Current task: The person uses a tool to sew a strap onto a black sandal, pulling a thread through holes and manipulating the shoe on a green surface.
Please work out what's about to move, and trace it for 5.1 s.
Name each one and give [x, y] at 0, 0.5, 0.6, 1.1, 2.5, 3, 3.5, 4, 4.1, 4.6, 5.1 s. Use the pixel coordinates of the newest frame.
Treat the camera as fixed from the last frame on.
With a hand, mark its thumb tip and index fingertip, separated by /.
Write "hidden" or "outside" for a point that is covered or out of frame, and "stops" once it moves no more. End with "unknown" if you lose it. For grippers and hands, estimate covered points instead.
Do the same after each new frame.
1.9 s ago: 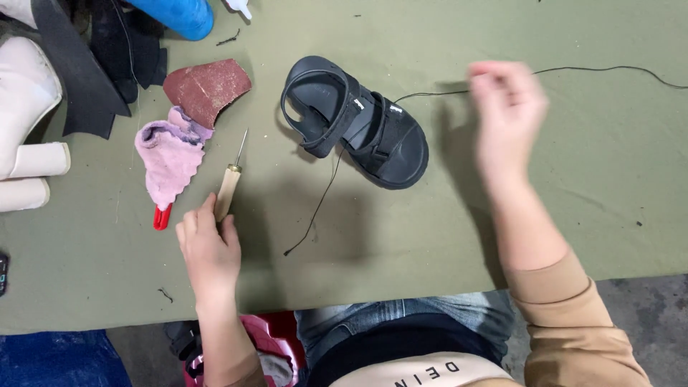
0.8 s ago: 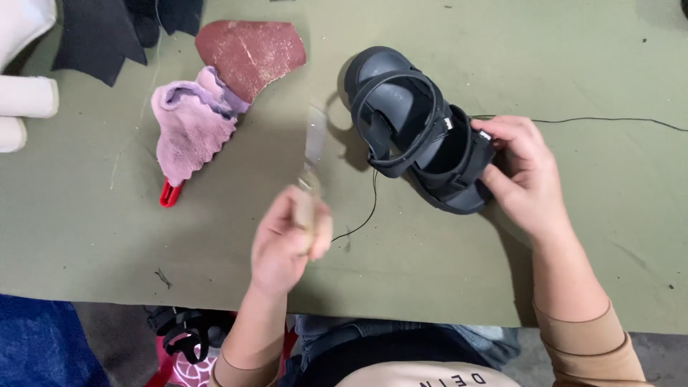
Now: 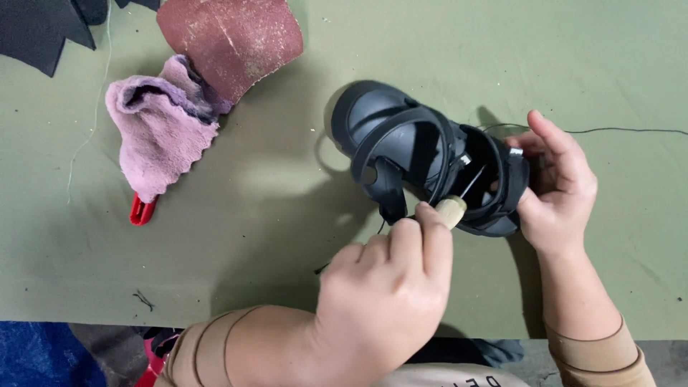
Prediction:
left hand: [428, 218]/[420, 218] [445, 218]/[427, 209] [452, 228]/[427, 210] [452, 227]/[425, 214] [450, 222]/[426, 207] [446, 217]/[422, 208] [447, 214]/[422, 210] [445, 221]/[419, 209] [445, 221]/[418, 208] [445, 222]/[418, 208] [425, 222]/[421, 206]
right hand: [504, 167]/[535, 119] [517, 161]/[516, 144] [514, 164]/[513, 147] [517, 164]/[515, 149] [514, 167]/[513, 149] [517, 166]/[514, 150] stops

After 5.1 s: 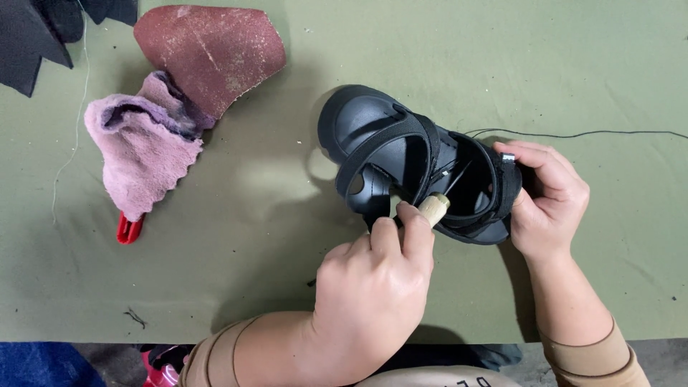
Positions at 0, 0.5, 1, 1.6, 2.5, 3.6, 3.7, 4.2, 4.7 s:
black sandal: [419, 166] [418, 175] [417, 202] [425, 209] [404, 185] [378, 175] [377, 175] [376, 170] [374, 170]
wooden-handled sewing awl: [432, 210] [444, 218] [443, 258] [444, 262] [411, 241] [370, 225] [371, 226] [372, 217] [368, 217]
left hand: [408, 227]/[403, 210] [420, 251]/[443, 206] [423, 292]/[458, 242] [426, 291]/[457, 243] [410, 255]/[428, 228] [372, 241]/[354, 239] [373, 239]/[356, 239] [376, 226]/[357, 224] [372, 225]/[353, 218]
right hand: [505, 166]/[501, 151] [497, 183]/[501, 165] [499, 200]/[498, 189] [493, 232]/[502, 196] [466, 206]/[474, 177] [415, 251]/[439, 203] [416, 247]/[437, 203] [417, 239]/[436, 199] [417, 232]/[435, 195]

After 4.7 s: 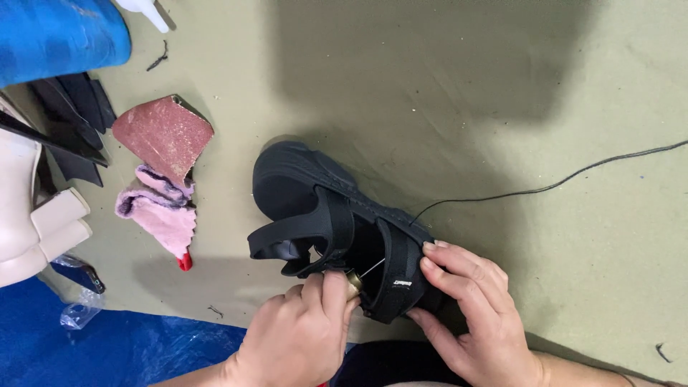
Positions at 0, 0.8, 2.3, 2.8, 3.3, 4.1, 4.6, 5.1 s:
black sandal: [346, 234] [344, 235] [379, 276] outside [310, 309] [364, 290] [383, 247] [380, 222]
wooden-handled sewing awl: [351, 286] [355, 281] [388, 317] outside [316, 369] [365, 319] [383, 287] [389, 269]
left hand: [354, 297]/[333, 289] [355, 302]/[343, 289] [391, 336]/[378, 330] outside outside/[292, 381] [346, 335]/[338, 327] [373, 307]/[353, 301] [385, 286]/[361, 285]
right hand: [409, 306]/[425, 264] [408, 305]/[426, 266] [446, 340]/[481, 299] outside [375, 336]/[373, 312] [409, 355]/[435, 316] [438, 332]/[461, 276] [434, 306]/[451, 258]

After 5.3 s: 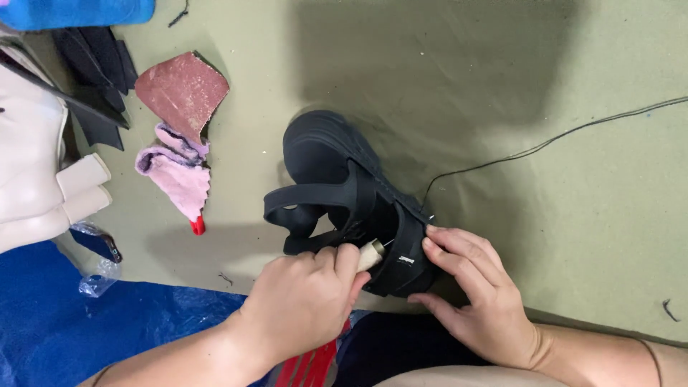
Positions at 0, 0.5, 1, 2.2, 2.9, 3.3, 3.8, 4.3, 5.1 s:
black sandal: [357, 206] [356, 205] [358, 202] [269, 218] [259, 222] [256, 225] [262, 217] [259, 224] [260, 224]
wooden-handled sewing awl: [369, 256] [372, 253] [370, 249] [276, 248] [274, 249] [272, 251] [276, 245] [275, 252] [275, 252]
long black thread: [530, 152] [530, 152] [530, 152] [487, 142] outside outside [554, 121] [437, 247] [393, 248]
left hand: [366, 275]/[340, 275] [369, 271]/[346, 269] [361, 265]/[343, 262] [276, 262]/[275, 241] [271, 261]/[270, 241] [272, 266]/[271, 240] [274, 259]/[275, 237] [271, 265]/[273, 243] [272, 267]/[273, 242]
right hand: [410, 294]/[426, 246] [407, 292]/[426, 243] [405, 291]/[426, 242] [451, 239]/[450, 222] unknown

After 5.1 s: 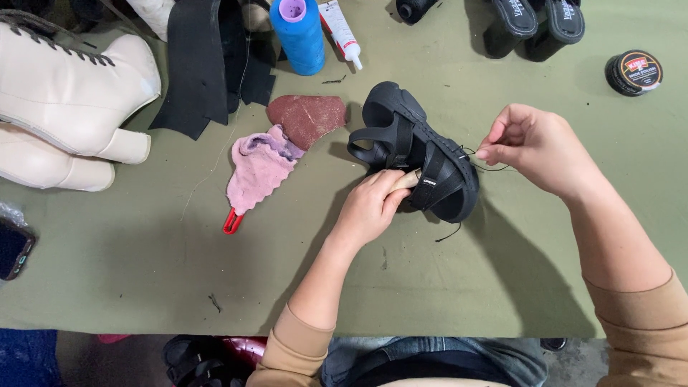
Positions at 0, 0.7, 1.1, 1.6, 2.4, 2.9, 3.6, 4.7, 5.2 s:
black sandal: [417, 153] [416, 152] [414, 152] [412, 153] [417, 159] [421, 157] [404, 170] [392, 178] [397, 179]
wooden-handled sewing awl: [407, 181] [408, 180] [406, 179] [409, 181] [413, 186] [426, 174] [412, 191] [406, 198] [406, 208]
long black thread: [490, 169] [484, 174] [481, 163] [544, 175] stops
left hand: [403, 189]/[402, 178] [403, 189]/[402, 178] [403, 189]/[401, 180] [411, 189]/[405, 179] [415, 198]/[409, 188] [430, 180]/[418, 195] [405, 183]/[416, 204] [407, 205]/[404, 217] [406, 218]/[405, 214]
right hand: [479, 155]/[492, 146] [477, 166]/[487, 157] [480, 159]/[477, 158] [459, 184]/[462, 146] [447, 161]/[467, 151] [463, 157]/[469, 145] [449, 161]/[452, 152] [440, 165]/[443, 158] [434, 178]/[444, 167]

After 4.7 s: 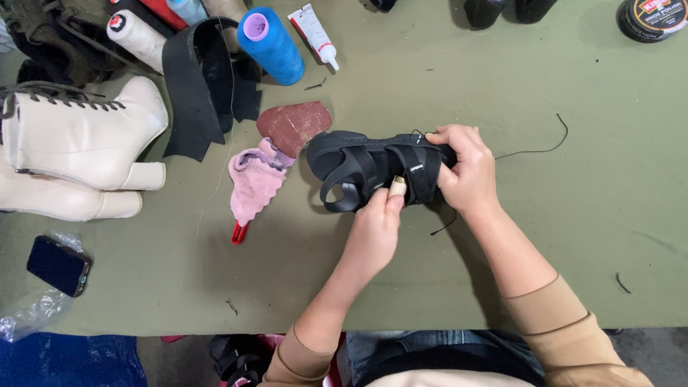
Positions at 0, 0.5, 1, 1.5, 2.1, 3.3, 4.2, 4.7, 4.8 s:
wooden-handled sewing awl: [398, 188] [398, 199] [397, 209] [400, 193] [397, 198] [399, 201] [399, 211] [400, 216] [401, 217]
left hand: [398, 195]/[399, 207] [397, 209]/[399, 204] [391, 198]/[415, 210] [405, 199]/[399, 199] [401, 202]/[400, 213] [397, 208]/[402, 187] [391, 210]/[401, 188] stops
right hand: [427, 150]/[431, 142] [421, 165]/[431, 151] [425, 166]/[436, 159] [431, 157]/[438, 147] [426, 162]/[432, 150] [426, 164]/[429, 151] [431, 163]/[450, 130] [434, 168]/[463, 126] [433, 169]/[463, 126]

